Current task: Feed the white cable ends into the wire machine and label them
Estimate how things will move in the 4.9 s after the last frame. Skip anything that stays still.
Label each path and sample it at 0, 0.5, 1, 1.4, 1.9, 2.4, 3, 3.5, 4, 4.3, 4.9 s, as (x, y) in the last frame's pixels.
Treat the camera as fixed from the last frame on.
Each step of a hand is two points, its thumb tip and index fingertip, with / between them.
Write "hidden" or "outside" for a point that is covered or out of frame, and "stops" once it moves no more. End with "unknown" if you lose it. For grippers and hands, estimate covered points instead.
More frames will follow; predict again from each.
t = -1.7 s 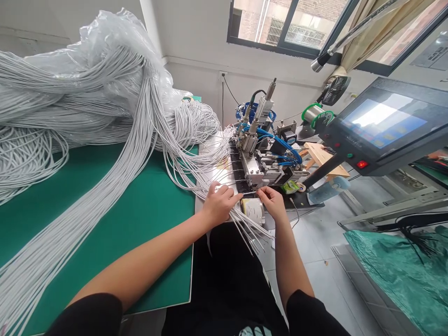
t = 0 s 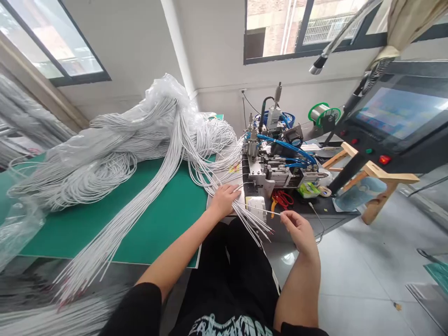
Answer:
bunch of white cables: (239, 209) (236, 236) (219, 233) (235, 204) (244, 202) (243, 202) (245, 201) (244, 198) (246, 204) (246, 206) (244, 201)
white cable: (270, 213) (255, 213) (243, 210) (254, 192) (256, 192) (258, 191) (257, 191) hidden hidden hidden hidden
left hand: (233, 201)/(242, 194) (233, 227)/(241, 227) (223, 218)/(231, 204) (233, 196)/(249, 189) (239, 194)/(252, 190) (237, 196)/(253, 191) (239, 194)/(253, 190) (237, 196)/(247, 187) (243, 202)/(252, 194) (244, 203)/(253, 193) (239, 196)/(248, 192)
right hand: (281, 215)/(280, 218) (272, 211)/(270, 211) (264, 203)/(259, 203) (265, 190)/(259, 190) (265, 189)/(260, 190) (265, 189)/(262, 193) (262, 189)/(263, 196) (271, 194)/(269, 201) (252, 204)/(247, 202) (252, 200)/(250, 201) (263, 191)/(260, 191)

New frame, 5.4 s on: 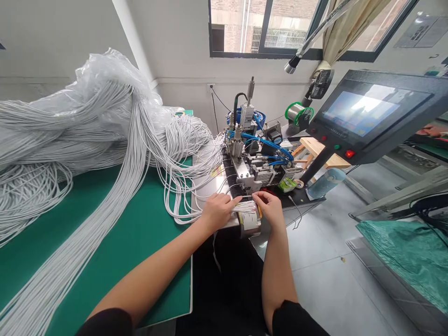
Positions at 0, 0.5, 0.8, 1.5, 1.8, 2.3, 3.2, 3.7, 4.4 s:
right hand: (253, 195)/(252, 198) (250, 193)/(252, 199) (250, 194)/(252, 199) (255, 204)/(255, 205) (258, 194)/(256, 194) (256, 195)/(253, 195) (250, 193)/(253, 199) (251, 194)/(252, 200) (250, 210)/(247, 209)

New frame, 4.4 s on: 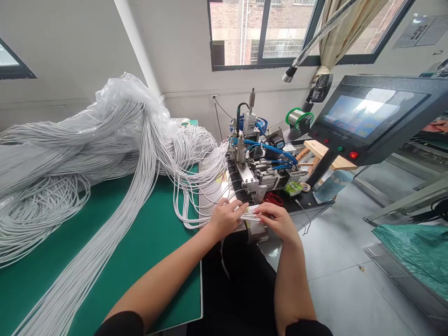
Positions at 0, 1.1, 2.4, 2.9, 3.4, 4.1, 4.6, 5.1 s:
white cable: (251, 214) (252, 201) hidden hidden hidden hidden hidden hidden
left hand: (241, 213)/(247, 204) (236, 207)/(247, 202) (233, 209)/(244, 199) (238, 210)/(247, 202) (234, 210)/(242, 205) stops
right hand: (256, 214)/(253, 213) (258, 199)/(256, 199) (263, 197)/(262, 204) (257, 209)/(255, 210) (261, 196)/(256, 196) (258, 197)/(258, 201) (255, 198)/(259, 203) (264, 197)/(263, 203)

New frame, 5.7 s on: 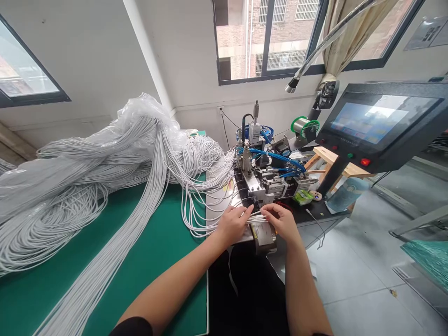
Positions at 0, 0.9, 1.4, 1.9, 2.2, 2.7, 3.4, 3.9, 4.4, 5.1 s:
white cable: hidden hidden hidden hidden (259, 217) (256, 210) (255, 209) (255, 209) hidden hidden
right hand: (263, 212)/(262, 213) (264, 206)/(266, 213) (261, 206)/(265, 212) (268, 219)/(268, 221) (265, 218)/(265, 218) (262, 206)/(261, 206) (261, 207)/(264, 212) (261, 206)/(266, 211) (269, 209)/(269, 214) (263, 210)/(265, 214)

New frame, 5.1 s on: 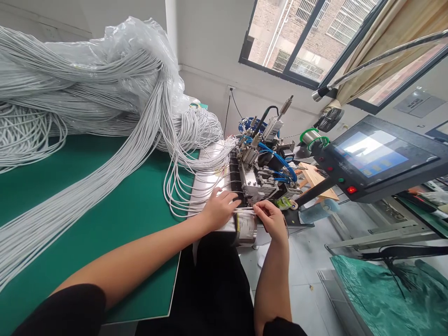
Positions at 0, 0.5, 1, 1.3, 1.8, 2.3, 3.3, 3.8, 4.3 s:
bunch of white cables: (237, 212) (238, 214) (235, 210) (235, 209) (235, 210) (234, 210) (235, 211) (229, 210) (227, 209)
right hand: (255, 207)/(255, 211) (260, 199)/(259, 205) (251, 201)/(252, 207) (252, 201)/(253, 207) (251, 202)/(253, 208) (251, 202)/(254, 209) (259, 213)/(257, 213) (262, 203)/(258, 202) (258, 204)/(253, 203)

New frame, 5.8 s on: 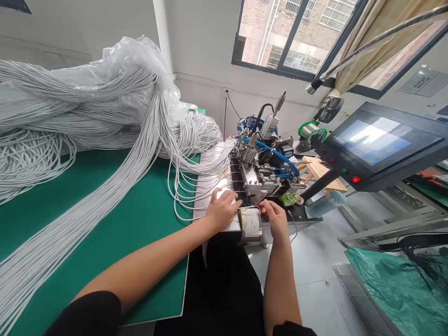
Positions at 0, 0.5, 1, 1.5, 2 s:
right hand: (264, 202)/(260, 207) (259, 207)/(259, 212) (263, 199)/(261, 205) (255, 201)/(257, 206) (254, 200)/(257, 207)

